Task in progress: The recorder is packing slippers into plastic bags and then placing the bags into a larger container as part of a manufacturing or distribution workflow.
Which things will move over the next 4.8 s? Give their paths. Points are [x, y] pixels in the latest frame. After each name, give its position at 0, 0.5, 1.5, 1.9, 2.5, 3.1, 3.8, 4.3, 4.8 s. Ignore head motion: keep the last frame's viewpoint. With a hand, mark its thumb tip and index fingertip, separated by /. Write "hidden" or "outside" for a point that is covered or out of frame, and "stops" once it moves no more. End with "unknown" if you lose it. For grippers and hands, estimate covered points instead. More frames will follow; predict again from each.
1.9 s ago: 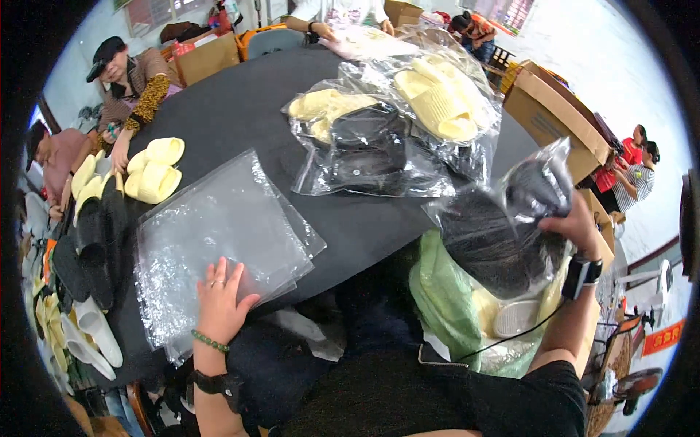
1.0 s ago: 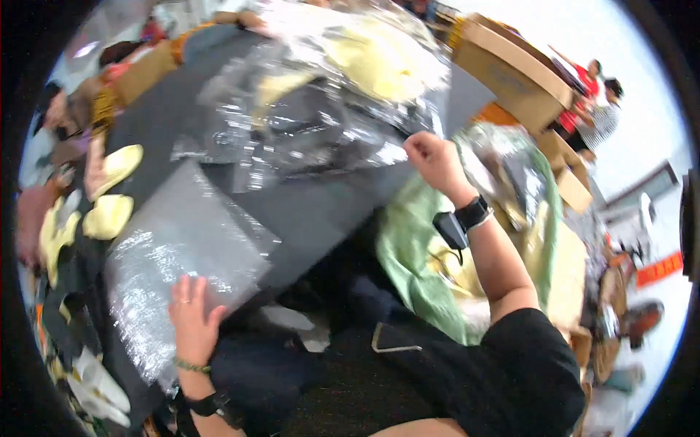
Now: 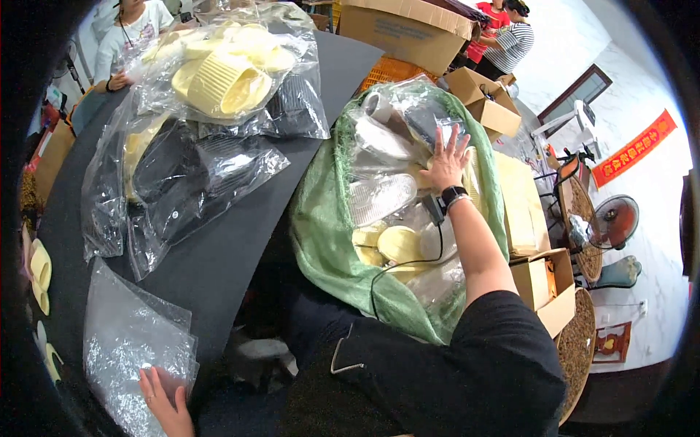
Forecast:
bagged yellow slippers: [474, 184] [474, 184] [470, 166] [487, 155] [153, 197] [145, 212] stops
bagged yellow slippers: hidden hidden [454, 123] [423, 46] [111, 113] [111, 123] stops
right hand: [424, 170]/[439, 127] [435, 156]/[434, 127] [496, 140]/[498, 120] [510, 47]/[504, 28] [161, 103]/[166, 90] [226, 97]/[223, 86] [367, 238]/[355, 187] [358, 219]/[350, 192] [337, 242]/[327, 212]

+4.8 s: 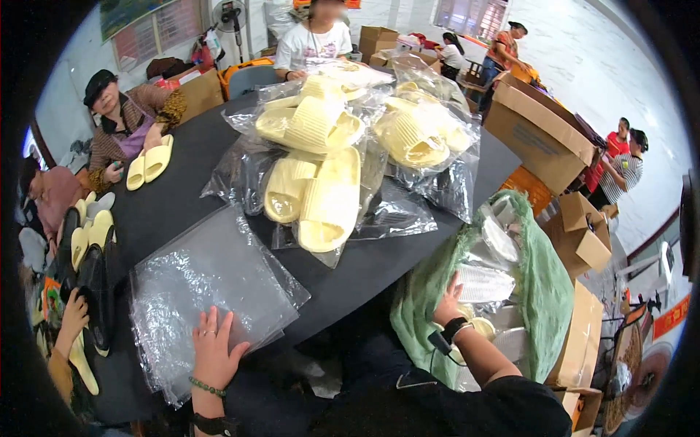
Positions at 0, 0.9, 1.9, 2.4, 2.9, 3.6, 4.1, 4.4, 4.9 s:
pair of white slippers: hidden hidden [532, 173] [269, 77] [283, 182] [189, 279] [169, 292] [184, 292] [179, 296]
clear plastic bag: hidden hidden [531, 178] [271, 84] [290, 184] [194, 278] [179, 290] [195, 293] [191, 295]
left hand: [245, 347]/[227, 316] [238, 344]/[223, 313] [242, 341]/[227, 310] [253, 339]/[234, 311] [258, 336]/[239, 308] [262, 329]/[242, 299] [260, 332]/[241, 304] [262, 339]/[247, 315] [257, 334]/[239, 310]
right hand: [428, 307]/[432, 280] [489, 253]/[497, 217] [631, 189]/[629, 168] [381, 89]/[379, 58] [354, 152]/[350, 151] [257, 254]/[250, 263] [240, 275]/[227, 275] [261, 292]/[253, 299] [254, 270]/[250, 269]

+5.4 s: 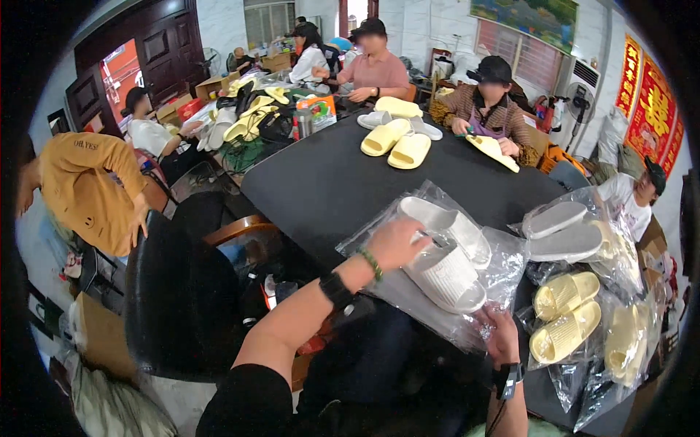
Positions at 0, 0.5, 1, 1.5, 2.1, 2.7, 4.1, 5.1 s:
pair of white slippers: [441, 251] [438, 252] [431, 257] [432, 260] [428, 260] [429, 259] [364, 219] [435, 265]
clear plastic bag: [448, 262] [446, 261] [441, 266] [441, 268] [433, 268] [436, 268] [439, 272] [449, 271]
left hand: [432, 249]/[425, 237] [419, 232]/[409, 229] [404, 221]/[392, 226] [403, 204]/[395, 217] [408, 180]/[413, 193] [391, 226]/[391, 238] [369, 215]/[364, 211] [443, 269]/[427, 261]
right hand: [491, 312]/[489, 304] [490, 309]/[488, 303] [489, 306]/[496, 295] [502, 302]/[516, 283] [476, 319]/[505, 269] [473, 337]/[500, 280] [474, 341]/[500, 284] [464, 343]/[501, 292]

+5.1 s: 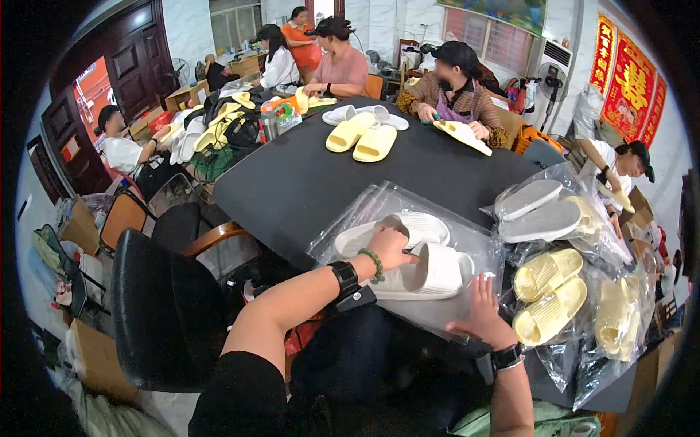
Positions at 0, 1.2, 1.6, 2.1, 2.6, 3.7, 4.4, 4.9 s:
pair of white slippers: [407, 257] [292, 169] stops
pair of white slippers: [536, 211] [536, 211] [536, 211] [536, 211] [538, 202] [420, 226] stops
clear plastic bag: [538, 209] [538, 209] [538, 209] [538, 209] [538, 204] [419, 237] stops
left hand: [415, 259]/[399, 253] [429, 289]/[424, 278] [438, 299]/[435, 288] [437, 301]/[434, 288] [440, 300]/[439, 288] [437, 300]/[451, 285] [438, 299]/[453, 285] [423, 316]/[423, 305]
right hand: [445, 332]/[478, 277] [435, 341]/[469, 289] [460, 326]/[475, 285] [541, 251]/[537, 219] [560, 218]/[556, 203] [476, 233]/[489, 226] [482, 309]/[489, 288] [454, 321]/[479, 261]

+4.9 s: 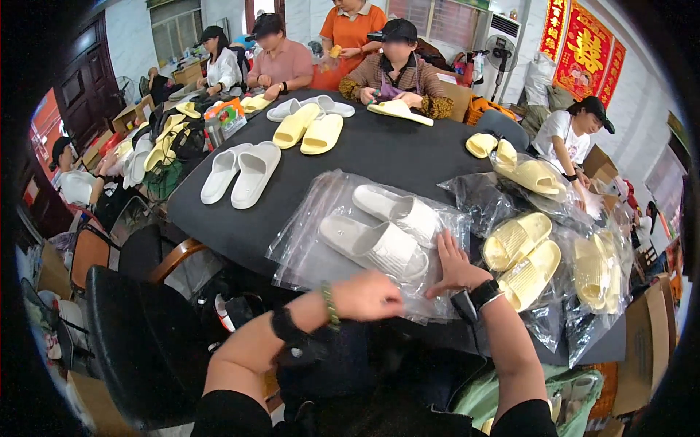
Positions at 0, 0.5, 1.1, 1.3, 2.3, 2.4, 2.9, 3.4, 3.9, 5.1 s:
pair of white slippers: [385, 232] [385, 232] [389, 232] [392, 232] [282, 148] [330, 154] [339, 135] [393, 228] [339, 228] [264, 133]
left hand: [395, 301]/[394, 290] [325, 206]/[314, 211] [342, 222]/[354, 205] [367, 230]/[384, 207] [274, 139]/[274, 129] [323, 151]/[322, 140] [332, 131]/[334, 128] [398, 218]/[396, 217] [336, 222]/[335, 223] [300, 138]/[298, 128]

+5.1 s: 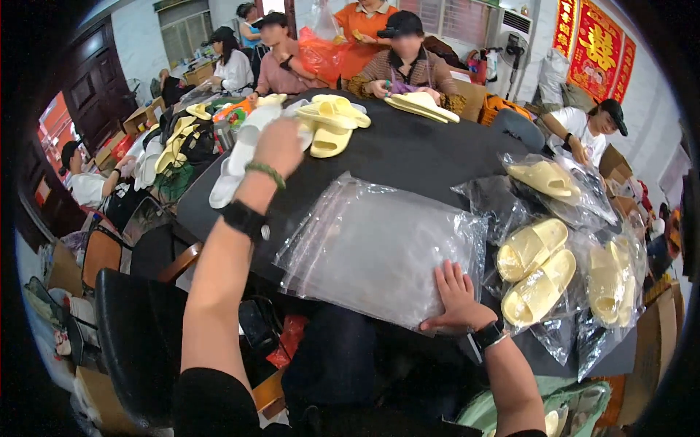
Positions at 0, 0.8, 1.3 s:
bagged yellow slippers: [535, 269] [535, 269] [544, 246]
pair of white slippers: [266, 137] [274, 159] [274, 159]
left hand: [302, 142]/[300, 132] [414, 291]/[410, 277] [419, 288]/[414, 275]
right hand: [424, 329]/[442, 268] [524, 279]/[554, 244] [560, 259]/[567, 237]

